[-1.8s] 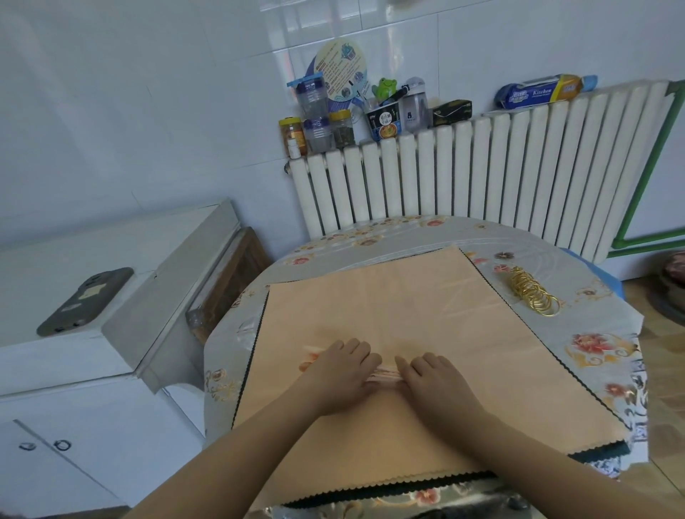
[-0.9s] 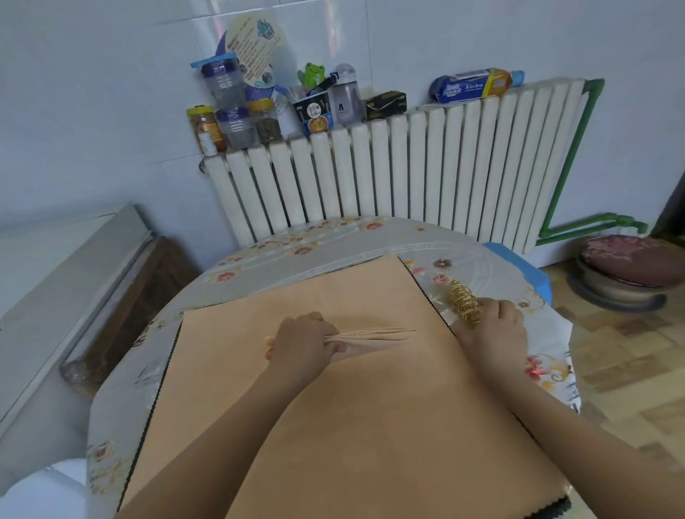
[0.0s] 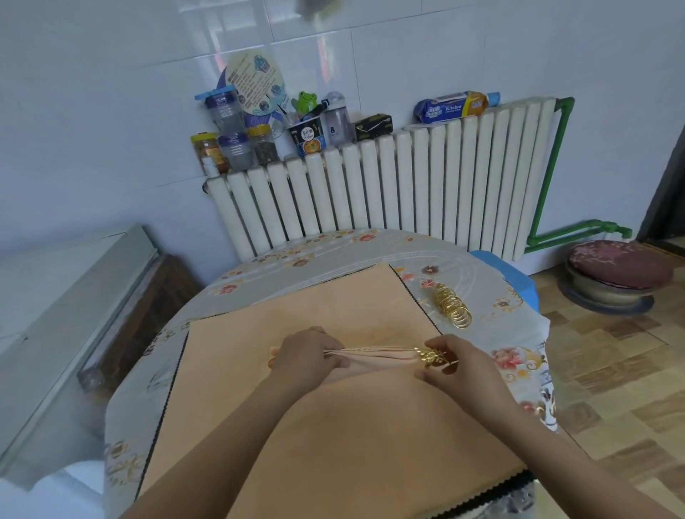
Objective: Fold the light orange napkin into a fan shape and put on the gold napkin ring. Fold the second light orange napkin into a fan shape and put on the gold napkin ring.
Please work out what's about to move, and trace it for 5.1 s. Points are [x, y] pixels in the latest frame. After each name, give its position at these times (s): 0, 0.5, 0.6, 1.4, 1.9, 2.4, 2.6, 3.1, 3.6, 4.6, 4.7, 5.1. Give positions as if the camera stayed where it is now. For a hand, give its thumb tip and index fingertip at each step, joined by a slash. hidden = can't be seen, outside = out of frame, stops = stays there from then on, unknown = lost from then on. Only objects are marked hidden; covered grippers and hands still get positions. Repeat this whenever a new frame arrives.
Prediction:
light orange napkin: [353, 357] [323, 403] [320, 407] [327, 437] [294, 381] [245, 304] [238, 288] [230, 275] [229, 269] stops
gold napkin ring: [435, 357] [359, 404] [354, 405] [331, 434] [300, 387] [248, 310] [241, 292] [232, 279] [231, 272] stops
left hand: [347, 355]/[349, 352] [335, 393]/[341, 389] [334, 395]/[340, 391] [314, 412]/[317, 422] [274, 372]/[280, 379] [232, 301]/[238, 304] [226, 287]/[232, 289] [220, 271]/[219, 278] [222, 268]/[225, 277] [262, 401]/[269, 396] [268, 431]/[276, 426] outside
right hand: [415, 375]/[421, 346] [341, 432]/[357, 390] [336, 433]/[355, 392] [329, 411]/[339, 419] [307, 366]/[305, 373] [256, 297]/[254, 301] [248, 281]/[246, 284] [238, 267]/[238, 273] [243, 265]/[244, 267] [301, 393]/[298, 385] [316, 425]/[317, 420] outside/[345, 503]

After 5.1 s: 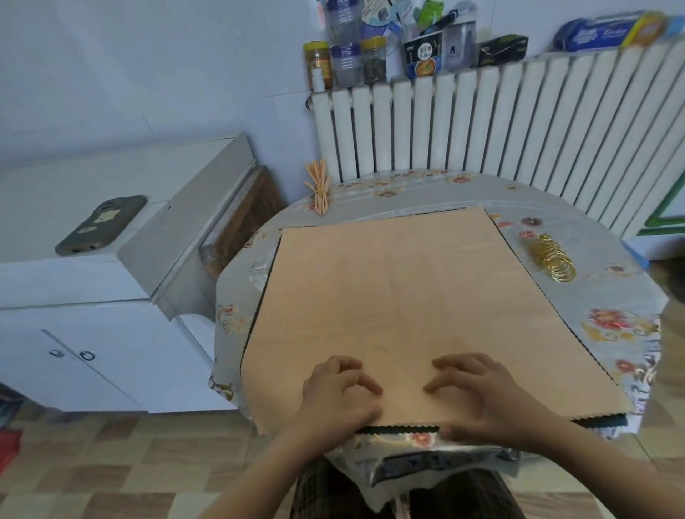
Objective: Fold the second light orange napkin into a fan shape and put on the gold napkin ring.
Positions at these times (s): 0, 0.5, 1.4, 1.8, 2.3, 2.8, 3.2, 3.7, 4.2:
light orange napkin: [405, 300] [404, 303] [406, 310] [403, 329] [392, 316] [389, 313] [388, 312] stops
left hand: [382, 402]/[382, 395] [402, 431]/[390, 416] [361, 358]/[344, 378] [354, 301]/[341, 313] [340, 259]/[342, 263] [341, 254]/[341, 255] [337, 253]/[340, 255] [336, 253]/[337, 253] [330, 264]/[318, 261]
right hand: [439, 438]/[423, 393] [436, 403]/[441, 410] [455, 350]/[480, 366] [439, 298]/[448, 302] [420, 252]/[423, 255] [415, 250]/[417, 251] [416, 249]/[417, 250] [412, 249]/[406, 243] [366, 283]/[370, 278]

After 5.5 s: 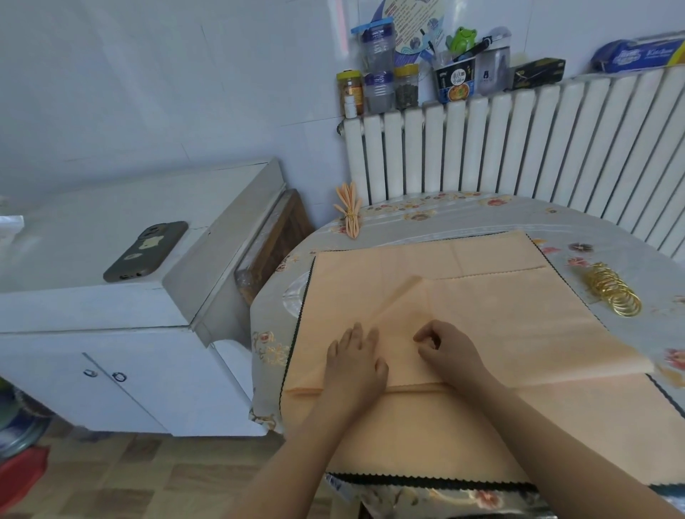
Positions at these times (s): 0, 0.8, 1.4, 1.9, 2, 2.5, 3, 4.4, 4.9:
light orange napkin: [449, 332] [449, 340] [452, 338] [452, 341] [452, 342] [451, 341] [449, 344] [454, 349] [442, 345]
left hand: [379, 354]/[372, 323] [417, 340]/[411, 312] [422, 309]/[416, 286] [425, 307]/[418, 281] [426, 307]/[419, 282] [425, 307]/[418, 282] [424, 306]/[419, 283] [442, 312]/[435, 290] [388, 396]/[389, 389]
right hand: [424, 345]/[415, 342] [438, 378]/[429, 362] [459, 350]/[458, 351] [491, 273]/[493, 266] [491, 273]/[497, 270] [513, 274]/[515, 272] [479, 310]/[474, 309] [451, 395]/[442, 389] [446, 379]/[453, 388]

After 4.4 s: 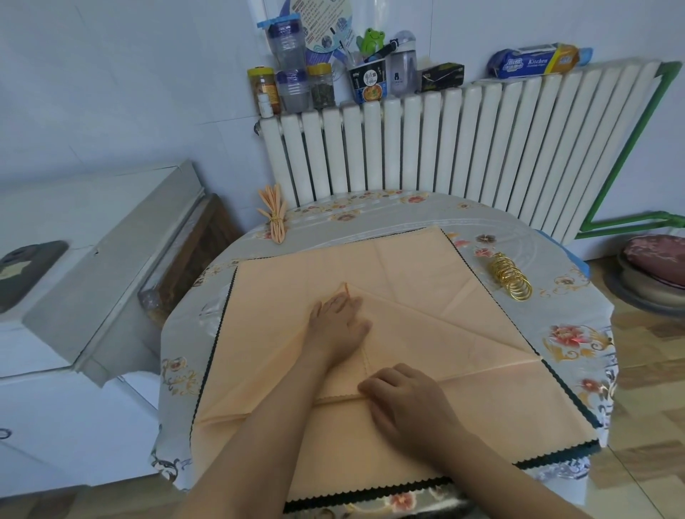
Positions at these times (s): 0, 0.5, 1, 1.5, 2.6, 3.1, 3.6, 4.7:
light orange napkin: [375, 351] [360, 349] [360, 344] [380, 335] [381, 338] [375, 337] [377, 337] [361, 343]
left hand: [364, 314]/[357, 292] [309, 410]/[308, 404] [302, 346]/[310, 350] [353, 318]/[354, 297] [340, 308]/[346, 299] [358, 383]/[373, 377] [400, 378]/[385, 372] [368, 389]/[375, 356]
right hand: [369, 400]/[362, 394] [364, 385]/[373, 391] [352, 381]/[367, 384] [360, 384]/[376, 386] [362, 373]/[366, 380] [377, 400]/[375, 398] [412, 386]/[420, 387] [363, 295]/[366, 290]

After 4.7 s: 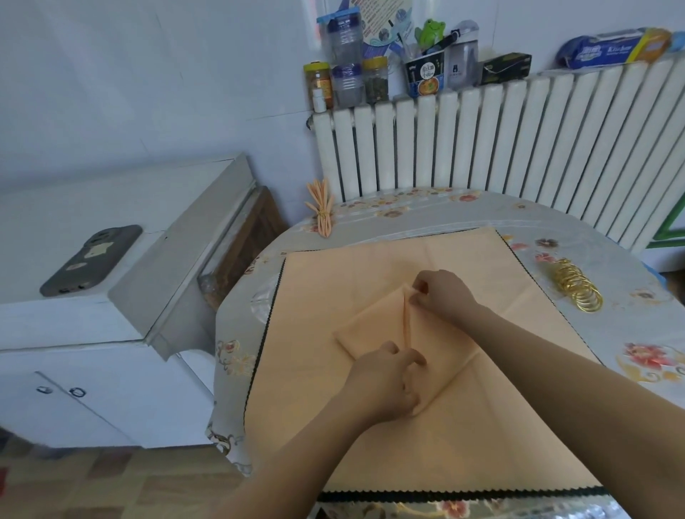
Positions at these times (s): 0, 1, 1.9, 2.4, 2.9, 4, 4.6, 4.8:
light orange napkin: [409, 342] [405, 343] [395, 385] [405, 389] [403, 391] [406, 375] [409, 386] [409, 387]
left hand: [418, 390]/[424, 357] [401, 373]/[415, 368] [443, 385]/[440, 371] [378, 389]/[386, 355] [381, 415]/[382, 403] [377, 382]/[392, 370] [437, 358]/[447, 345] [439, 353]/[441, 344]
right hand: [412, 294]/[415, 290] [409, 386]/[420, 390] [460, 396]/[453, 392] [452, 400]/[441, 399] [452, 422]/[454, 415] [452, 397]/[448, 398] [441, 402]/[447, 389] [441, 394]/[447, 397]

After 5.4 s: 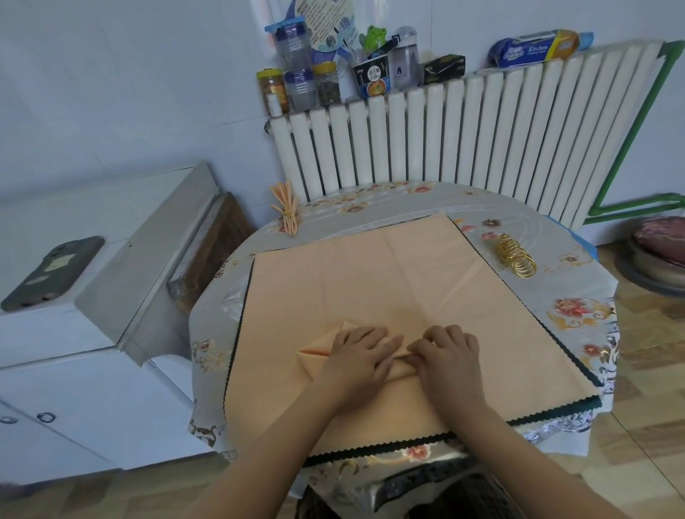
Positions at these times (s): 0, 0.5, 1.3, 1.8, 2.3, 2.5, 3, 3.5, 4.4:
light orange napkin: [359, 354] [366, 356] [376, 364] [375, 356] [376, 361] [361, 363] [355, 361] [367, 363] [374, 333]
left hand: [391, 354]/[401, 331] [386, 357]/[394, 343] [388, 362]/[386, 339] [383, 339]/[373, 336] [349, 353]/[347, 349] [341, 369]/[321, 363] [343, 369]/[316, 358] [362, 373]/[367, 349] [367, 332]/[357, 339]
right hand: [412, 356]/[415, 355] [442, 381]/[418, 363] [411, 351]/[412, 336] [424, 356]/[419, 340] [411, 363]/[411, 356] [407, 360]/[405, 352] [400, 350]/[386, 338] [395, 370]/[389, 360] [412, 346]/[402, 339]

